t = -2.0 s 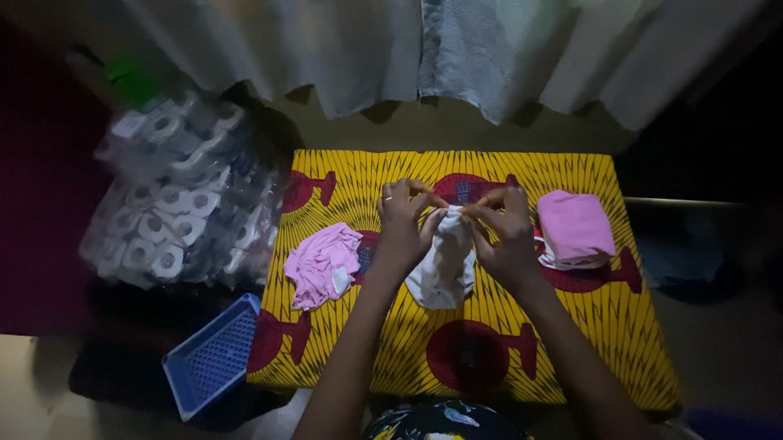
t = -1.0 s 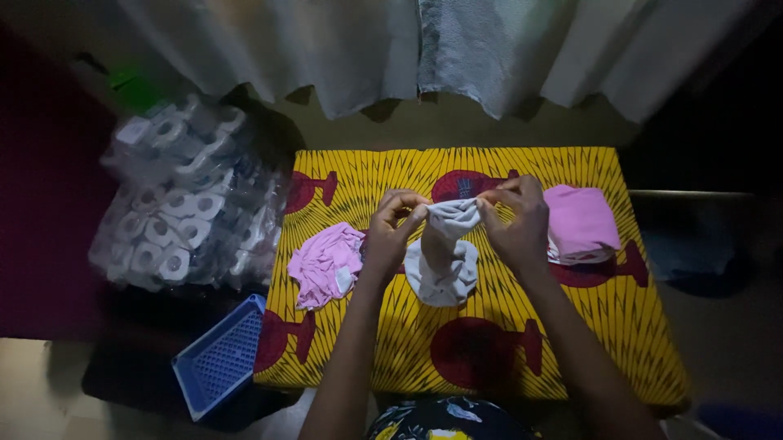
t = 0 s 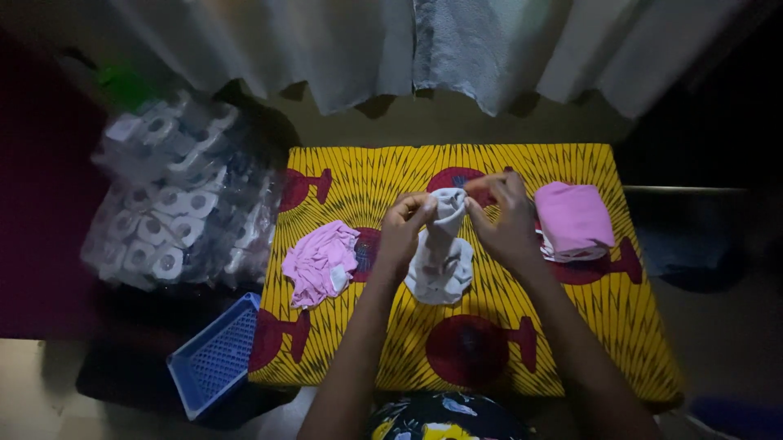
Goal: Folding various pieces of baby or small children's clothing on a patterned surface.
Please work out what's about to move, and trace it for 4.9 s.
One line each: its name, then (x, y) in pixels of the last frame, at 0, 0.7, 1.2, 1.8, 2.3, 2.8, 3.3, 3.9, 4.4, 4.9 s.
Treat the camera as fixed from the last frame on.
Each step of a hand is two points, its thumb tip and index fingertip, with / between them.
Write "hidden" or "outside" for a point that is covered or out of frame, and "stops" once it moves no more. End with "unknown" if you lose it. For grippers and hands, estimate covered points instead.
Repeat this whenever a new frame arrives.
left hand: (433, 205)/(436, 207) (437, 207)/(433, 197) (430, 198)/(431, 192) (434, 195)/(433, 188) (406, 195)/(406, 189) (441, 203)/(427, 201) (440, 208)/(442, 202) (437, 191)/(436, 188) (413, 204)/(393, 163) (417, 218)/(420, 199)
right hand: (468, 202)/(466, 189) (476, 195)/(473, 185) (475, 208)/(469, 194) (453, 202)/(456, 198) (472, 195)/(470, 196) (474, 193)/(469, 196) (475, 193)/(474, 194) (451, 206)/(453, 188) (451, 213)/(445, 205) (445, 252)/(434, 231)

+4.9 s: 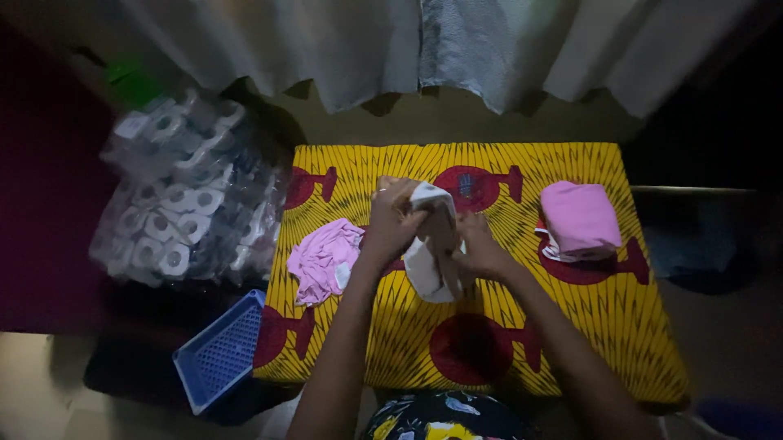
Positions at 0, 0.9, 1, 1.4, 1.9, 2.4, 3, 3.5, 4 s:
white baby garment: (436, 244) (441, 246) (443, 240) (443, 229) (434, 234) (448, 230) (457, 234) (444, 232) (437, 232)
left hand: (424, 214)/(428, 195) (434, 222)/(436, 216) (435, 218)/(435, 210) (424, 214)/(422, 209) (414, 215)/(415, 212) (425, 216)/(418, 200) (443, 205)/(450, 209) (431, 200)/(438, 203) (417, 197)/(424, 200)
right hand: (451, 248)/(440, 228) (450, 237)/(464, 220) (456, 252)/(473, 240) (480, 216)/(482, 197) (470, 238)/(468, 232) (476, 209)/(469, 203) (487, 195)/(492, 180) (464, 224)/(474, 223) (461, 232)/(467, 230)

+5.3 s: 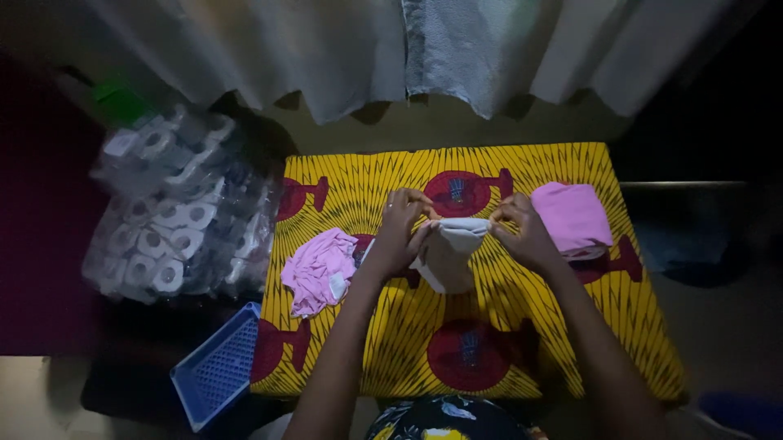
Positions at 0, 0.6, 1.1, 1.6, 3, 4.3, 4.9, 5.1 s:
left hand: (434, 222)/(431, 219) (433, 220)/(432, 220) (418, 218)/(418, 215) (435, 219)/(441, 210) (430, 205)/(440, 189) (440, 205)/(433, 204) (420, 206)/(415, 205) (424, 192)/(430, 186)
right hand: (491, 227)/(492, 225) (450, 231)/(460, 237) (452, 245)/(459, 237) (456, 224)/(458, 213) (453, 226)/(458, 228) (488, 198)/(492, 190) (482, 194)/(480, 193) (476, 197)/(472, 197)

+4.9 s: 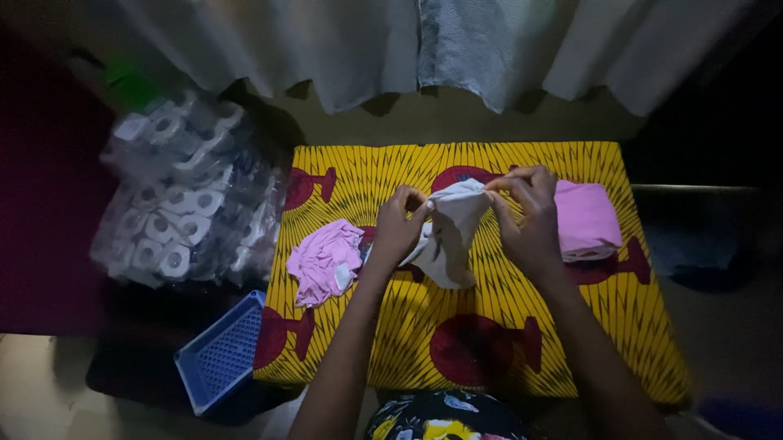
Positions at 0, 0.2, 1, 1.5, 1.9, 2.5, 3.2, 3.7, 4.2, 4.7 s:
left hand: (429, 205)/(423, 203) (433, 191)/(440, 185) (427, 181)/(436, 193) (420, 180)/(422, 192) (445, 187)/(448, 176) (451, 201)/(453, 201) (439, 206)/(440, 211) (458, 210)/(459, 201) (457, 206)/(462, 203) (440, 205)/(450, 202)
right hand: (493, 194)/(490, 193) (486, 197)/(483, 197) (483, 214)/(480, 207) (476, 207)/(487, 209) (487, 200)/(487, 200) (490, 206)/(487, 203) (487, 197)/(490, 201) (486, 201)/(485, 199) (482, 213)/(482, 210) (497, 200)/(490, 195)

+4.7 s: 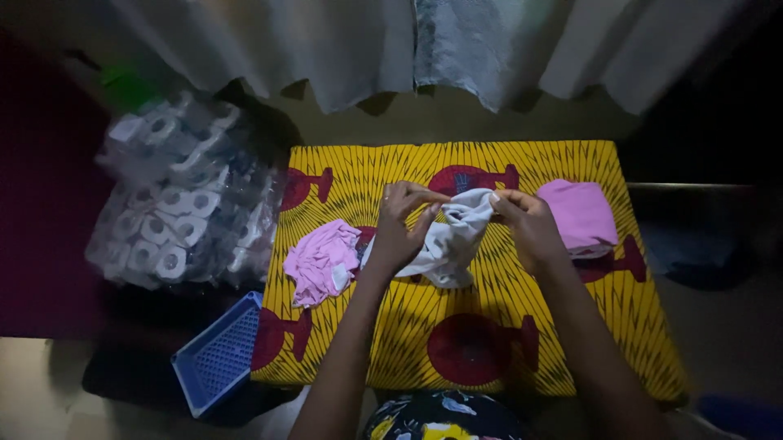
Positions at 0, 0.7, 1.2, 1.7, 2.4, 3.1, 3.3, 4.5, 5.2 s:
left hand: (436, 206)/(447, 203) (444, 205)/(444, 201) (440, 199)/(439, 194) (451, 206)/(450, 190) (439, 199)/(442, 201) (455, 205)/(457, 190) (453, 205)/(450, 197) (465, 209)/(472, 188) (457, 199)/(461, 191)
right hand: (493, 201)/(487, 196) (493, 213)/(494, 206) (463, 207)/(469, 212) (481, 204)/(480, 202) (463, 206)/(473, 207) (491, 197)/(489, 194) (485, 201)/(482, 197) (491, 200)/(487, 191) (481, 215)/(472, 202)

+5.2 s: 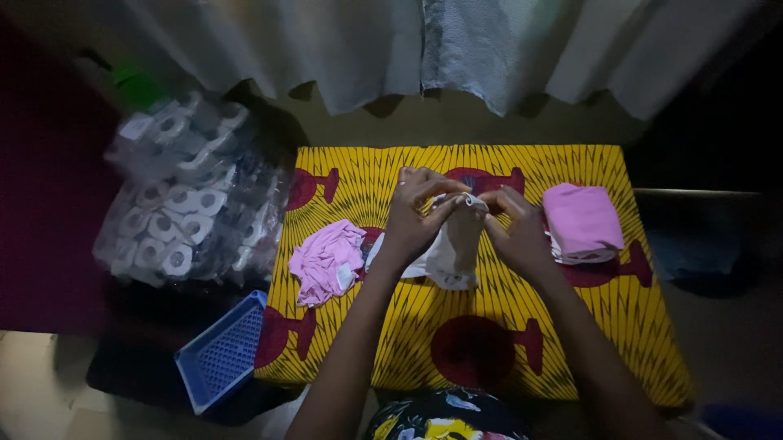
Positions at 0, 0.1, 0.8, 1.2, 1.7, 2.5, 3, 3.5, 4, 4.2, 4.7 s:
white baby garment: (451, 247) (451, 246) (454, 244) (450, 241) (450, 246) (447, 243) (451, 252) (441, 250) (427, 245) (423, 247) (429, 255)
left hand: (461, 199)/(466, 191) (458, 200)/(462, 194) (449, 218)/(458, 191) (448, 211)/(455, 187) (445, 217)/(445, 197) (438, 213)/(435, 208) (460, 262)/(431, 221) (433, 239)/(424, 222) (413, 223)/(408, 230) (394, 225)/(392, 232) (403, 253)/(373, 234)
right hand: (485, 215)/(475, 202) (480, 220)/(476, 198) (490, 201)/(486, 194) (465, 218)/(476, 185) (482, 205)/(477, 197) (478, 229)/(472, 218) (467, 224)/(464, 215) (462, 257)/(462, 224) (467, 251)/(464, 253) (471, 239)/(465, 229) (457, 237)/(452, 226)

